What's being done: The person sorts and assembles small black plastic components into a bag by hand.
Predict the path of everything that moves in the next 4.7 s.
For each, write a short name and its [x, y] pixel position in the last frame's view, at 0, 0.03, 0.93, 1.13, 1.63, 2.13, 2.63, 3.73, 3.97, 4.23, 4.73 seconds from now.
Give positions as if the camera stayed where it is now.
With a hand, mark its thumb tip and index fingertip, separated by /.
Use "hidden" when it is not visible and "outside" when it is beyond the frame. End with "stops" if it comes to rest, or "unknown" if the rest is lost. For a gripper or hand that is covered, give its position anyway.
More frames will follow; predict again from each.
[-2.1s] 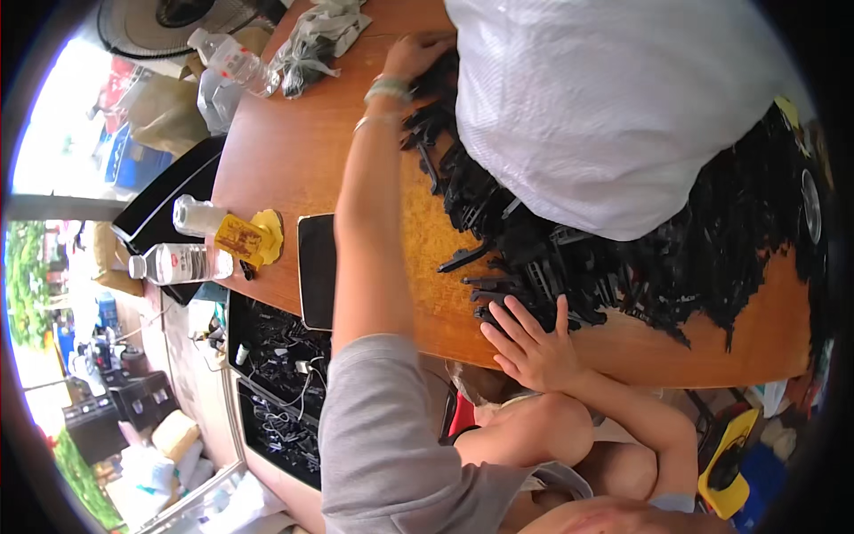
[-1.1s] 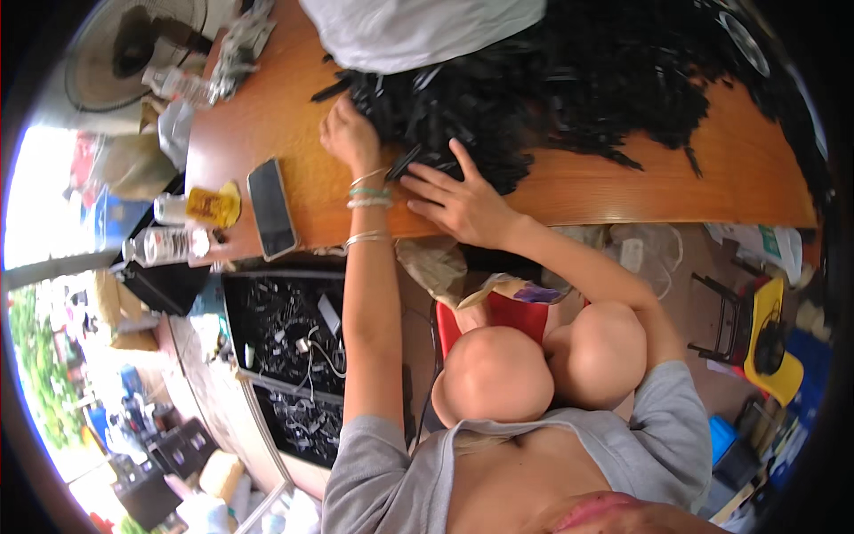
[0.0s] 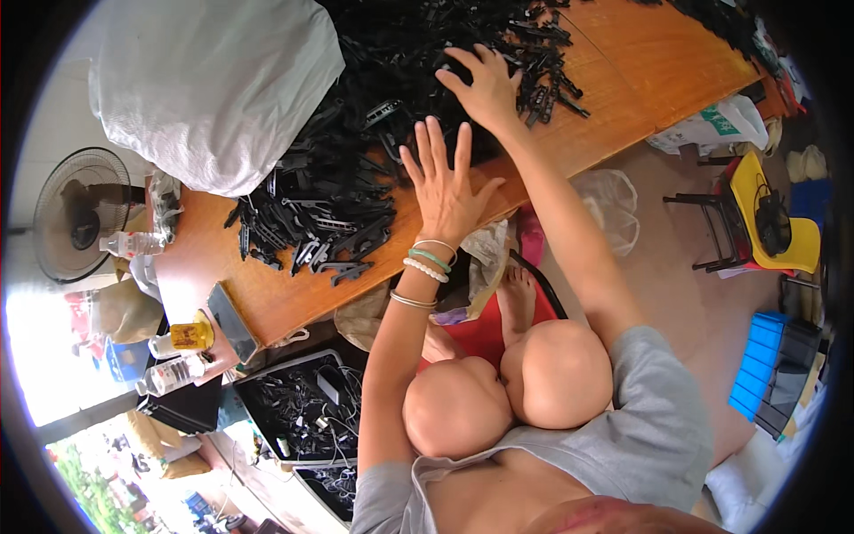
black plastic housing: hidden hidden hidden hidden hidden hidden hidden [415, 256] [419, 260] [425, 263] [433, 269]
small black plastic lever: hidden hidden [571, 111] [571, 111] [571, 111] [589, 110] [500, 120] [426, 266] [428, 265] [429, 268] [437, 262]
left hand: [500, 182]/[469, 123] [498, 180]/[466, 122] [478, 194]/[465, 152] [482, 206]/[468, 161] [485, 225]/[480, 174] [486, 225]/[490, 186] [419, 271]/[410, 254] [408, 273]/[408, 262] [422, 276]/[412, 252] [423, 284]/[411, 258] [428, 285]/[419, 259]
right hand: [440, 73]/[452, 47] [439, 78]/[448, 52] [566, 116]/[570, 110] [569, 117]/[573, 110] [573, 119]/[577, 114] [588, 122]/[588, 108] [505, 124]/[495, 106] [435, 270]/[429, 259] [437, 266]/[430, 258] [433, 272]/[428, 256] [440, 270]/[436, 252]

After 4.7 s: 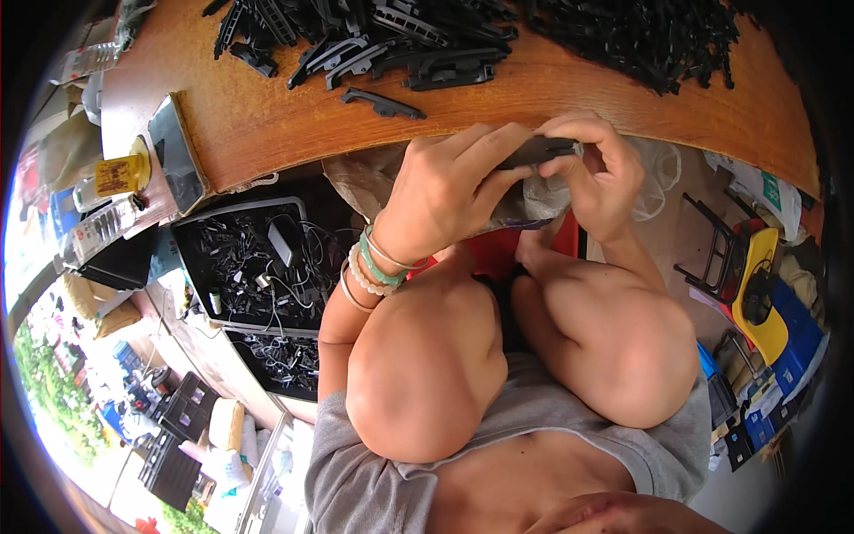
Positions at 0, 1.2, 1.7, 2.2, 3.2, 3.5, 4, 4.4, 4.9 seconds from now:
black plastic housing: [383, 104] [501, 80] [525, 116] [544, 143] hidden hidden hidden hidden hidden
small black plastic lever: hidden [598, 5] [564, 120] [573, 141] hidden hidden hidden hidden hidden
black plastic housing: [451, 77] [451, 77] [451, 77] [451, 77] [467, 89] [489, 85] [489, 120] [484, 117] [471, 113]
small black plastic lever: hidden hidden hidden hidden [595, 78] [617, 78] [488, 134] [477, 132] [458, 133]
left hand: [514, 167]/[527, 129] [492, 108]/[490, 89] [535, 142]/[535, 109] [528, 166]/[534, 127] [437, 107]/[447, 82] [471, 106]/[469, 87] [454, 126]/[441, 126] [441, 118]/[449, 105] [430, 115]/[432, 103]
right hand: [537, 155]/[549, 130] [592, 10]/outside [563, 126]/[559, 108] [539, 160]/[550, 115] [598, 80]/[603, 79] [626, 83]/[623, 48] [486, 165]/[483, 146] [479, 150]/[488, 136] [466, 147]/[468, 129]

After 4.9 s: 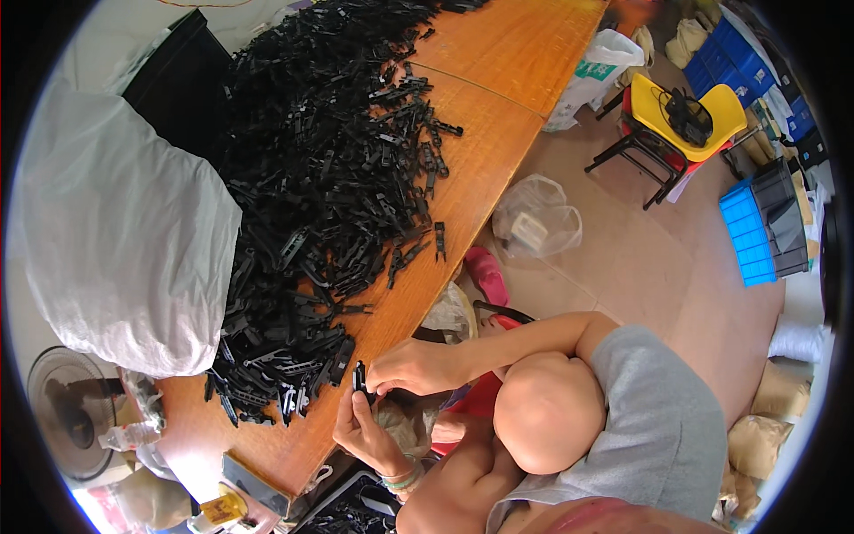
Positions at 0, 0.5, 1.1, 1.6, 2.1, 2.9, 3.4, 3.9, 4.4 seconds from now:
black plastic housing: [360, 382] [369, 388] [380, 396] [385, 377] hidden hidden hidden hidden hidden
small black plastic lever: [371, 391] [379, 389] [389, 383] [402, 355] hidden hidden hidden hidden hidden
black plastic housing: [340, 360] [340, 360] [340, 360] [340, 360] [343, 358] [362, 394] [374, 378] [383, 390] [386, 382]
small black plastic lever: hidden hidden hidden hidden [353, 307] [375, 397] [390, 374] [404, 365] [404, 357]
left hand: [356, 391]/[355, 380] [378, 391]/[362, 377] [378, 397]/[367, 386] [404, 376]/[385, 365] [360, 362]/[347, 357] [340, 392]/[341, 387] [390, 384]/[374, 368] [401, 385]/[378, 365] [403, 382]/[383, 362]
right hand: [384, 391]/[372, 386] [387, 387]/[379, 380] [391, 388]/[371, 375] [402, 364]/[379, 354] [372, 318]/[362, 308] [384, 394]/[372, 393] [393, 370]/[387, 366] [403, 371]/[377, 360] [407, 364]/[383, 355]

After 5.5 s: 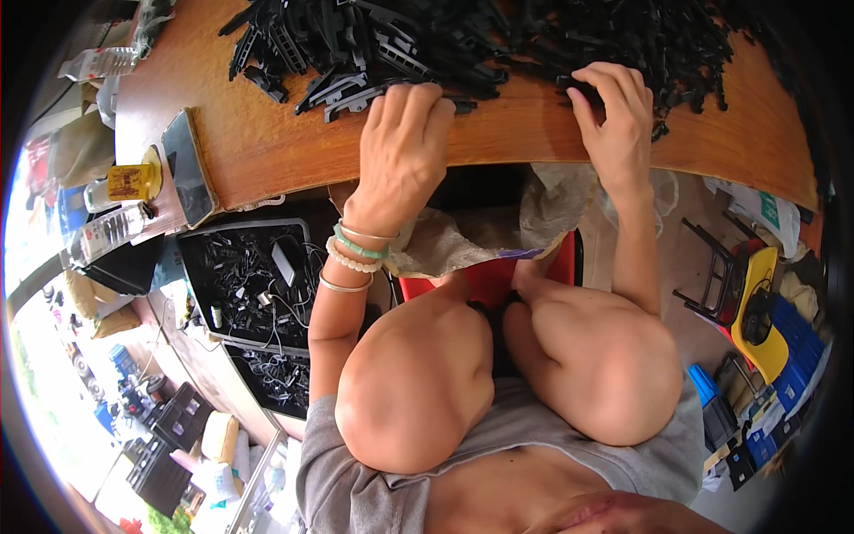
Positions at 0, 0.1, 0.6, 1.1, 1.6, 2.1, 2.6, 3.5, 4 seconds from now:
black plastic housing: [451, 104] [464, 108] [504, 149] [511, 163] [517, 173] [511, 175] hidden hidden hidden
small black plastic lever: [582, 89] [581, 88] [525, 165] [532, 176] [542, 172] [539, 174] hidden hidden hidden
black plastic housing: hidden hidden [348, 109] [348, 109] [348, 109] [348, 109] [333, 105] [458, 121] [497, 145]
small black plastic lever: hidden hidden [619, 112] [619, 112] [619, 112] [619, 112] [605, 112] [559, 116] [528, 154]
left hand: [433, 128]/[443, 102] [444, 129]/[455, 107] [493, 143]/[503, 133] [499, 189]/[503, 139] [498, 192]/[512, 153] [497, 192]/[506, 159] [356, 112]/[350, 101] [448, 131]/[447, 120] [503, 166]/[506, 134]
right hand: [576, 88]/[581, 73] [572, 85]/[578, 72] [524, 169]/[521, 153] [525, 170]/[535, 133] [522, 181]/[530, 152] [512, 185]/[521, 157] [601, 115]/[600, 102] [560, 127]/[564, 94] [529, 166]/[526, 144]

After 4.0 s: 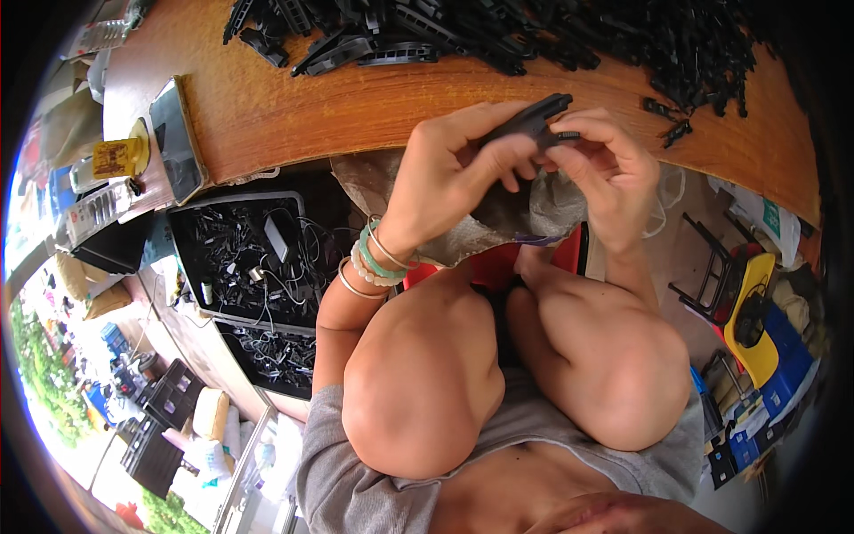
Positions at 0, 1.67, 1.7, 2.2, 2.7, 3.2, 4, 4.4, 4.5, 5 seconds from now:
black plastic housing: hidden [399, 75] [395, 82] [518, 123] [521, 137] [530, 158] hidden hidden hidden hidden
small black plastic lever: hidden [595, 85] [595, 84] [537, 144] [549, 152] [564, 155] hidden hidden hidden hidden
black plastic housing: hidden [312, 83] [312, 83] [312, 83] [312, 83] [312, 83] [355, 92] [508, 98] [524, 110] [523, 145]
small black plastic lever: hidden hidden hidden hidden hidden hidden [590, 70] [542, 146] [542, 141] [558, 161]
left hand: [528, 147]/[531, 113] [412, 96]/[407, 74] [407, 95]/[395, 76] [492, 106]/[505, 98] [517, 162]/[514, 123] [525, 176]/[528, 137] [365, 107]/[345, 100] [497, 103]/[486, 99] [507, 106]/[500, 97] [524, 165]/[530, 119]
right hand: [555, 150]/[554, 126] [570, 78]/[583, 70] [576, 81]/[590, 72] [545, 147]/[539, 129] [544, 157]/[548, 135] [545, 161]/[556, 131] [572, 68]/[588, 62] [556, 147]/[560, 101] [547, 155]/[546, 118] [542, 152]/[559, 109]

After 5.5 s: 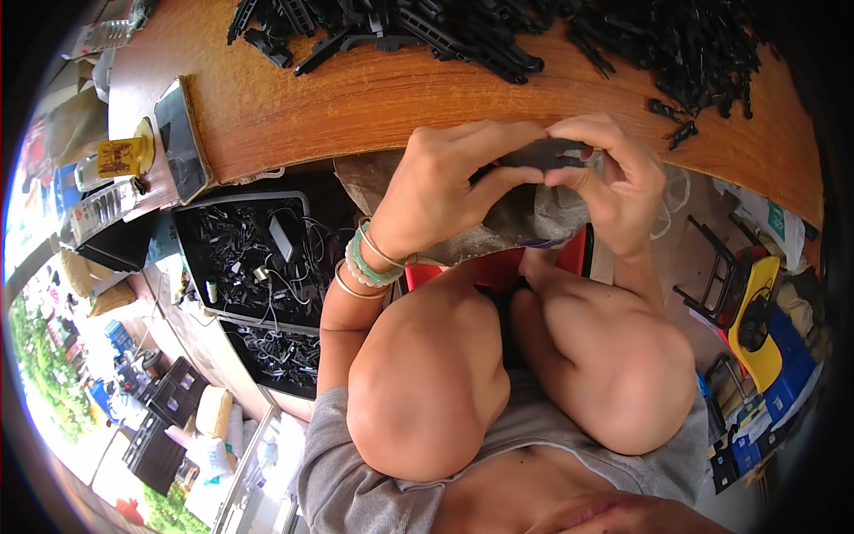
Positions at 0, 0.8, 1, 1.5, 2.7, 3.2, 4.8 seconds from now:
black plastic housing: hidden [388, 75] [454, 92] [534, 131] [518, 165] hidden hidden
small black plastic lever: [594, 56] [603, 67] [563, 115] [552, 152] [556, 159] hidden hidden
black plastic housing: hidden [488, 58] [488, 58] [488, 58] [488, 58] [506, 57] [542, 150]
small black plastic lever: hidden hidden [626, 75] [626, 75] [626, 75] [605, 77] [583, 151]
left hand: [530, 175]/[537, 133] [410, 79]/[401, 58] [442, 92]/[438, 80] [507, 132]/[516, 109] [527, 174]/[531, 127] [481, 80]/[493, 59] [542, 163]/[550, 127]
right hand: [545, 165]/[557, 133] [596, 79]/[599, 67] [576, 125]/[571, 108] [545, 156]/[552, 138] [547, 167]/[558, 128] [594, 79]/[603, 61] [555, 157]/[573, 125]

